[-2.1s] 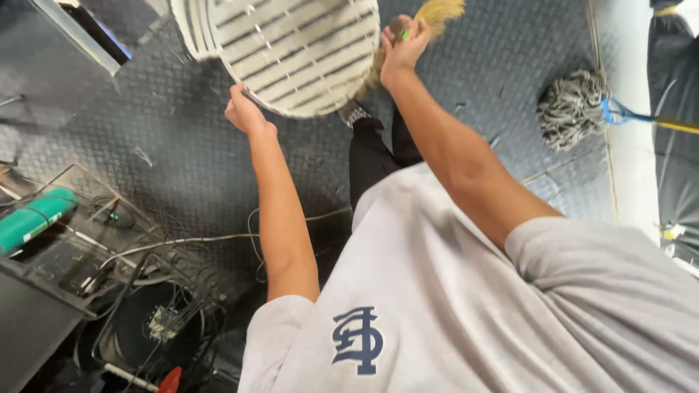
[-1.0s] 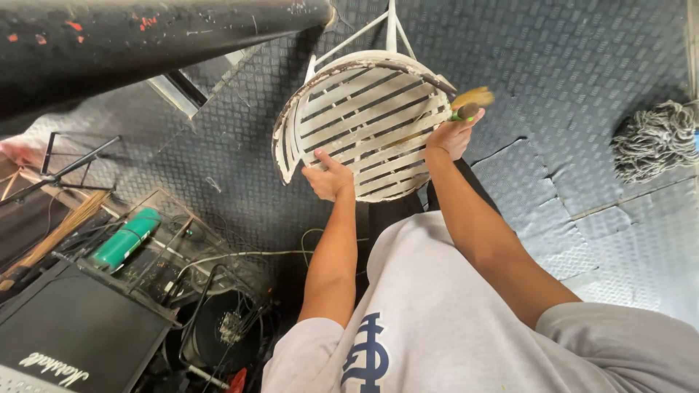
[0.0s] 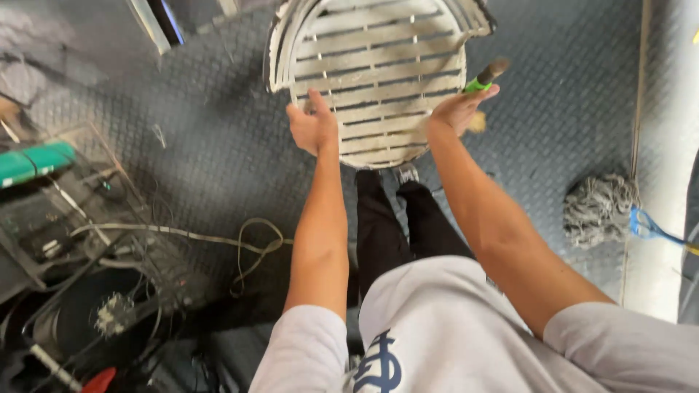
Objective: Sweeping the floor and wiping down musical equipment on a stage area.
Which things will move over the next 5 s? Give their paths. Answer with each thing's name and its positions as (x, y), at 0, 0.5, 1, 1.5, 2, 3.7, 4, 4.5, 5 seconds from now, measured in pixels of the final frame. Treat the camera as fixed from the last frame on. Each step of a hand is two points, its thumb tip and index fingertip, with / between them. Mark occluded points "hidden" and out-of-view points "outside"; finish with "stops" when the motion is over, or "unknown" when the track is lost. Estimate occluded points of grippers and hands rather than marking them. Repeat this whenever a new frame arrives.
white slatted metal bar stool: (377, 79) (394, 151) (419, 175) (329, 226) (282, 276) (278, 286) stops
straw broom with green handle: (472, 93) (478, 159) (487, 191) (394, 188) (287, 231) hidden (367, 26) (265, 147) (245, 107)
left hand: (313, 89)/(306, 111) (337, 168)/(330, 177) (348, 202)/(348, 206) (307, 283)/(306, 283) (293, 328)/(300, 322) (445, 87)/(443, 86) (393, 114)/(391, 111) (317, 156)/(319, 153) (292, 160)/(299, 155)
right hand: (490, 88)/(489, 87) (502, 168)/(504, 155) (522, 186)/(490, 174) (402, 192)/(395, 195) (281, 227)/(286, 235) unknown

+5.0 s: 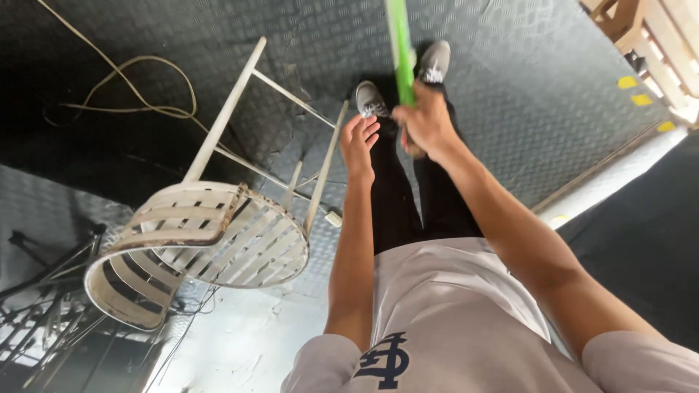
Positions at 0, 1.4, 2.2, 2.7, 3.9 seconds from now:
straw broom with green handle: (400, 38) (102, 8) outside outside outside
left hand: (360, 121)/(363, 115) (174, 19)/(191, 18) outside outside unknown
right hand: (399, 108)/(401, 100) (186, 7)/(190, 12) outside outside outside

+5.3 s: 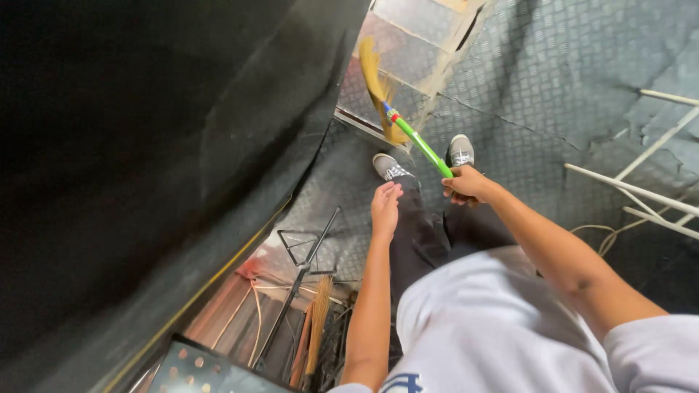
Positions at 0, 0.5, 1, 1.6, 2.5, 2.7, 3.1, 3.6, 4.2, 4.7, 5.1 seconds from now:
straw broom with green handle: (396, 120) (372, 102) (391, 43) (392, 28) outside outside outside (617, 38) outside outside outside
left hand: (398, 186)/(395, 181) (384, 142)/(381, 141) (403, 115)/(400, 115) (397, 98)/(394, 98) (398, 105)/(398, 104) (398, 104)/(398, 102) (377, 110)/(379, 103) (484, 95)/(479, 87) outside outside outside
right hand: (443, 178)/(442, 178) (402, 124)/(405, 128) (432, 93)/(435, 91) (435, 58)/(434, 59) (437, 68)/(433, 70) (444, 73)/(442, 69) (473, 146)/(471, 118) (578, 225)/(572, 201) outside outside outside

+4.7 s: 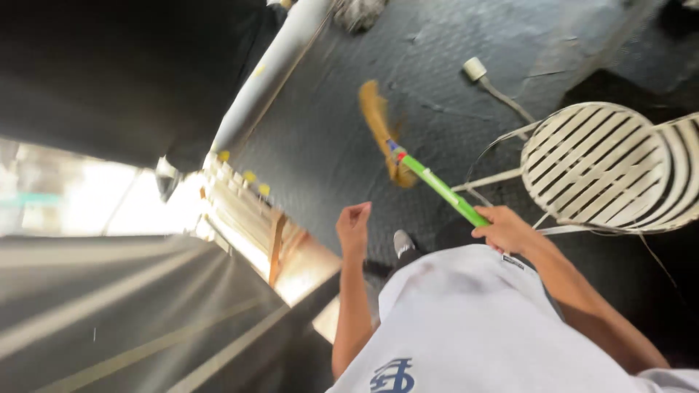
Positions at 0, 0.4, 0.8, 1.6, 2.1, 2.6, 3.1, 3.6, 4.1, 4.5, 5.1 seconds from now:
straw broom with green handle: (404, 158) (446, 79) outside outside outside outside outside outside outside outside outside
left hand: (368, 205)/(367, 204) (400, 79)/(397, 79) outside outside outside outside outside outside outside outside outside
right hand: (476, 229)/(471, 217) (484, 140)/(480, 127) (538, 30)/(534, 27) outside outside outside outside outside outside outside outside

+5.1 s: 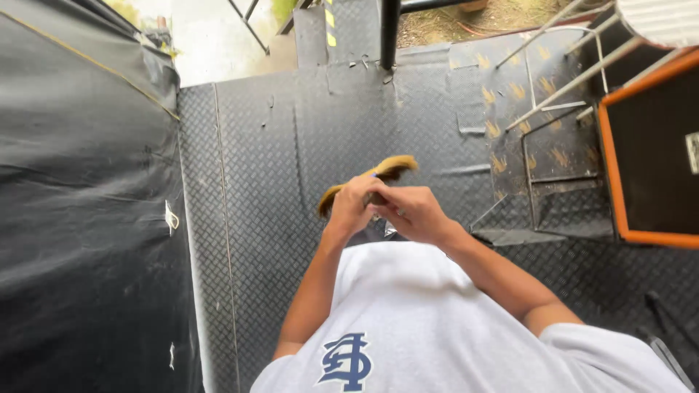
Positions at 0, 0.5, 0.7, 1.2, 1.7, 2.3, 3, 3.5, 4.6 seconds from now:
straw broom with green handle: (370, 183) (321, 38) outside outside outside outside outside outside hidden
left hand: (382, 206)/(384, 196) (327, 25)/(332, 1) outside outside outside outside outside outside (215, 68)/(214, 81)
right hand: (374, 215)/(369, 189) (315, 6)/outside outside outside outside outside outside outside (150, 19)/(148, 36)

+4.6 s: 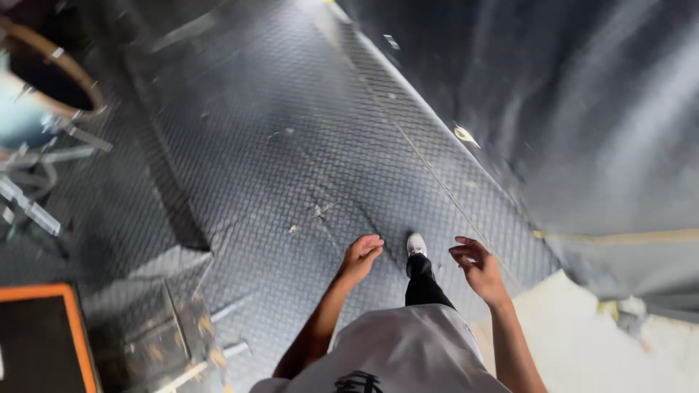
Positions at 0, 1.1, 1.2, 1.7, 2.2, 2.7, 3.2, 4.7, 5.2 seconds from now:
left hand: (379, 244)/(378, 234) (266, 50)/(262, 46) (260, 24)/(255, 19) outside outside outside outside outside outside
right hand: (463, 259)/(459, 242) (308, 18)/(303, 11) outside outside outside outside outside outside outside

